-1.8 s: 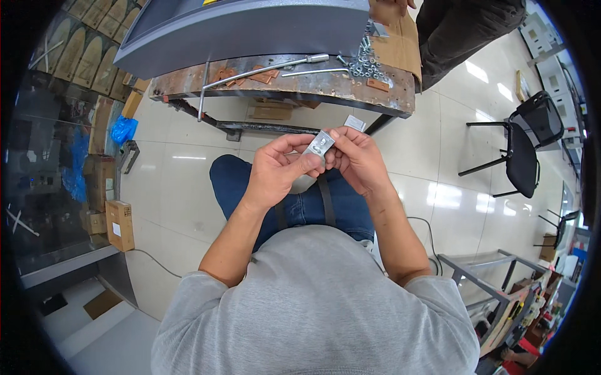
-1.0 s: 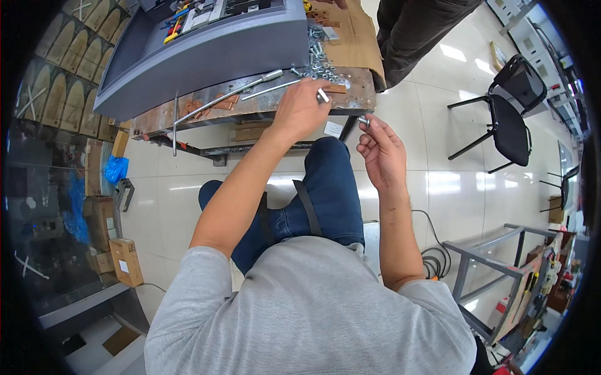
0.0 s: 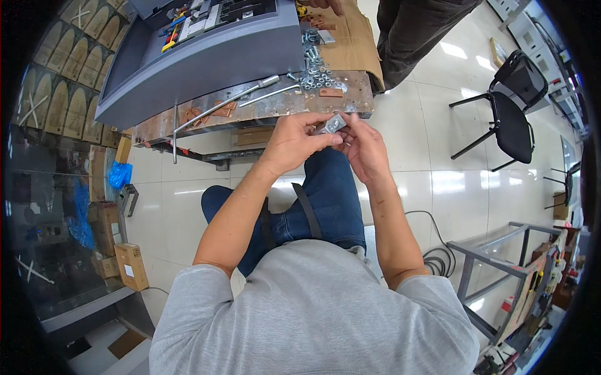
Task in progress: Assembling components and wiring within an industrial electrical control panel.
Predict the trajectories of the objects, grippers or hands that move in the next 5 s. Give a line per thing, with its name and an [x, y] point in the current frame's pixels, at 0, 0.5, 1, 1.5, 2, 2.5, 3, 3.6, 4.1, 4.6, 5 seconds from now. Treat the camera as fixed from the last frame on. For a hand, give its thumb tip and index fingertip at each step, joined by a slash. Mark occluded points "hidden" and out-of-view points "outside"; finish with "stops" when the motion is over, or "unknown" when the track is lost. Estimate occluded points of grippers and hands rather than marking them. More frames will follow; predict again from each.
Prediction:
silver terminal lug block: [332, 125] [325, 128] [294, 133] [278, 141] [274, 145] [251, 169] [239, 174] [235, 180] [212, 168] [210, 169] [206, 148]
copper plate with holes: [331, 93] [331, 93] [331, 93] [328, 92] [333, 88] [328, 27] hidden hidden hidden hidden hidden
left hand: [334, 139]/[331, 120] [328, 137]/[327, 119] [298, 145]/[297, 128] [282, 153]/[280, 135] [277, 156]/[276, 138] [254, 178]/[252, 161] [242, 182]/[240, 167] [238, 188]/[236, 174] [217, 173]/[215, 162] [213, 174]/[211, 163] [209, 154]/[208, 143]
right hand: [351, 118]/[337, 115] [336, 123]/[328, 120] [339, 96]/[347, 85] [334, 97]/[339, 89] [337, 88]/[337, 87] [342, 32]/[350, 32] [275, 81]/[285, 61] [222, 107]/[233, 97] [221, 115]/[227, 103] [193, 107]/[203, 100] [190, 100]/[188, 95]

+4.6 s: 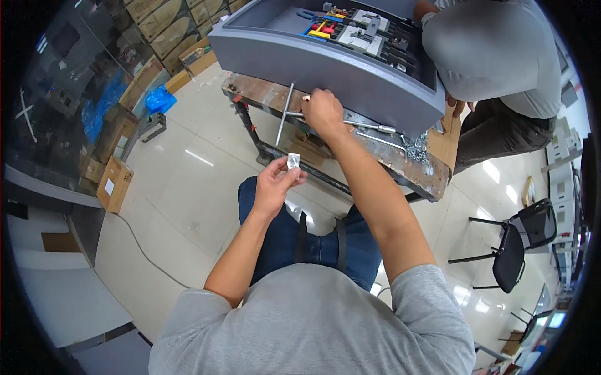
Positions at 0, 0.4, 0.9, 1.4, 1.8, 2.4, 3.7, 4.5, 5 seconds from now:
silver terminal lug block: [294, 162] [309, 144] [327, 188] [331, 193] [330, 199] [333, 221] [345, 209] [349, 208] [352, 212]
copper plate with holes: [306, 97] [319, 91] [348, 176] [351, 190] [353, 194] [351, 198] [352, 184] [355, 182] [358, 185]
short steel bolt: hidden hidden hidden hidden hidden [342, 209] [348, 195] [353, 194] [352, 199]
left hand: [297, 169]/[295, 158] [312, 151]/[310, 141] [328, 197]/[328, 184] [337, 206]/[333, 190] [340, 211]/[334, 189] [339, 206]/[340, 202] [341, 191]/[346, 194] stops
right hand: [307, 99]/[317, 100] [319, 95]/[320, 89] [353, 171]/[352, 169] [357, 189]/[359, 182] [359, 194]/[363, 184] [355, 200]/[356, 193] [429, 122]/[427, 121] [435, 132]/[439, 131] [361, 200]/[361, 196]

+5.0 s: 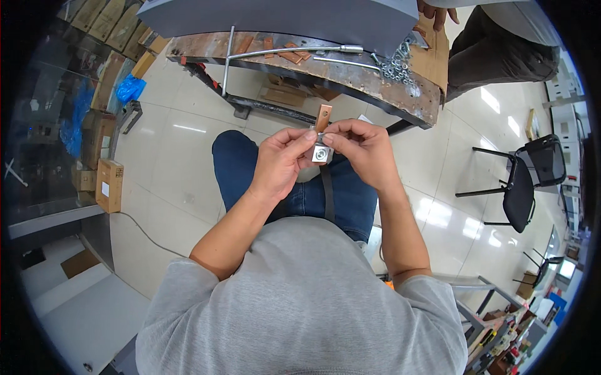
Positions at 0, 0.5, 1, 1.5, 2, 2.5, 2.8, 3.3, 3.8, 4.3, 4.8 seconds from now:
silver terminal lug block: [321, 153] [320, 158] [312, 158] [309, 153] [316, 153] [314, 157] [312, 153] [311, 149] [308, 150] [309, 146] [305, 149]
copper plate with holes: [323, 120] [324, 126] [317, 129] [313, 122] [321, 119] [322, 126] [316, 126] [311, 120] [304, 120] [302, 113] [301, 116]
short steel bolt: [319, 137] [320, 142] [314, 142] [311, 136] [312, 137] [313, 138] [314, 138] [311, 133] [305, 134] [306, 128] hidden
flat steel washer: [322, 137] [321, 143] [314, 142] [311, 136] [312, 137] [313, 138] [314, 139] [311, 134] [305, 135] hidden hidden
left hand: [306, 132]/[315, 134] [307, 137]/[318, 141] [302, 141]/[313, 144] [296, 133]/[309, 137] [305, 132]/[315, 138] [305, 137]/[314, 143] [302, 136]/[310, 141] [298, 132]/[306, 135] [294, 135]/[302, 138] [297, 131]/[298, 128] [297, 134]/[295, 130]
right hand: [328, 137]/[327, 132] [331, 146]/[326, 136] [353, 130]/[350, 111] [411, 64]/[416, 62] [322, 140]/[320, 136] [329, 146]/[326, 137] [366, 105]/[364, 92] [402, 83]/[402, 79] [402, 87]/[405, 84] [321, 129]/[322, 119] [310, 137]/[314, 129]

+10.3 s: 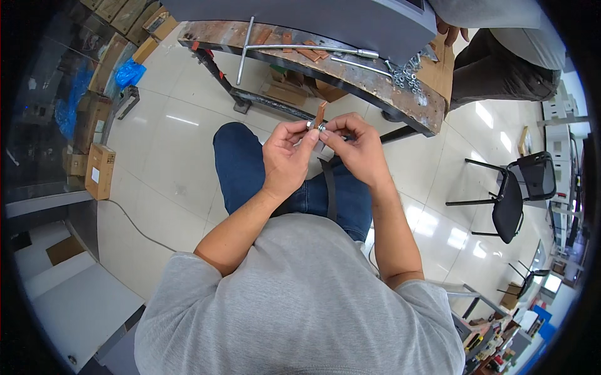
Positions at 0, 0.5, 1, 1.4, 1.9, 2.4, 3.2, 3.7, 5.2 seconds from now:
silver terminal lug block: [319, 143] [320, 146] [320, 144] [314, 147] [310, 153] [297, 166] [298, 163] [293, 158] [224, 162]
copper plate with holes: [319, 116] [322, 119] [322, 118] [320, 123] [316, 120] [309, 136] [304, 139] [300, 137] [217, 133]
T-handle socket wrench: [313, 47] [313, 47] [313, 47] [313, 47] [313, 47] [313, 47] [313, 47] [313, 47] [374, 61]
short steel bolt: [311, 125] [312, 128] [312, 126] [309, 128] [314, 136] [301, 151] [299, 152] hidden [221, 146]
steel hex nut: [322, 128] [324, 131] [324, 130] [320, 133] [314, 136] [301, 151] [299, 152] hidden [221, 146]
left hand: [316, 134]/[310, 126] [317, 137]/[311, 129] [316, 137]/[312, 126] [312, 139]/[308, 127] [301, 131]/[312, 132] [297, 122]/[319, 155] [292, 129]/[307, 152] [292, 133]/[302, 143] [203, 130]/[233, 136]
right hand: [326, 133]/[328, 129] [326, 137]/[330, 132] [327, 137]/[330, 132] [323, 135]/[325, 132] [332, 120]/[327, 114] [315, 129]/[311, 125] [311, 132]/[306, 124] [309, 131]/[303, 122] [510, 54]/[491, 38]

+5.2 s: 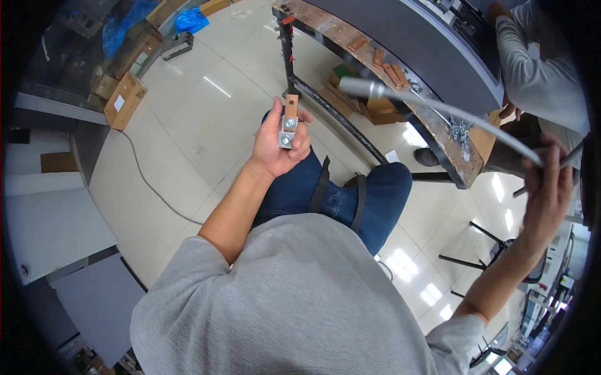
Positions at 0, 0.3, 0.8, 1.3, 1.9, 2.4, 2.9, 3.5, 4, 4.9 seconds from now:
silver terminal lug block: [286, 139] [292, 139] [295, 138] hidden hidden [282, 126] hidden hidden hidden hidden
copper plate with holes: [291, 109] [292, 108] [294, 104] [289, 96] [279, 94] [281, 99] [276, 87] [286, 95] [294, 92] hidden
T-handle socket wrench: [451, 110] [401, 167] [379, 153] [357, 150] [354, 153] [359, 156] [344, 149] [346, 156] [353, 162] [432, 230]
left hand: [277, 100]/[307, 119] [278, 97]/[304, 119] [281, 95]/[303, 120] [281, 92]/[291, 113] [263, 84]/[286, 110] [266, 90]/[287, 112] [258, 78]/[280, 105] [265, 84]/[291, 105] [280, 84]/[300, 104] [363, 49]/[368, 48]
right hand: [553, 149]/[544, 131] [484, 198]/[482, 193] [452, 191]/[451, 185] [427, 191]/[428, 176] [411, 218]/[425, 188] [425, 202]/[430, 189] [405, 217]/[415, 193] [423, 201]/[434, 191] [401, 215]/[420, 207] [405, 237]/[398, 243]

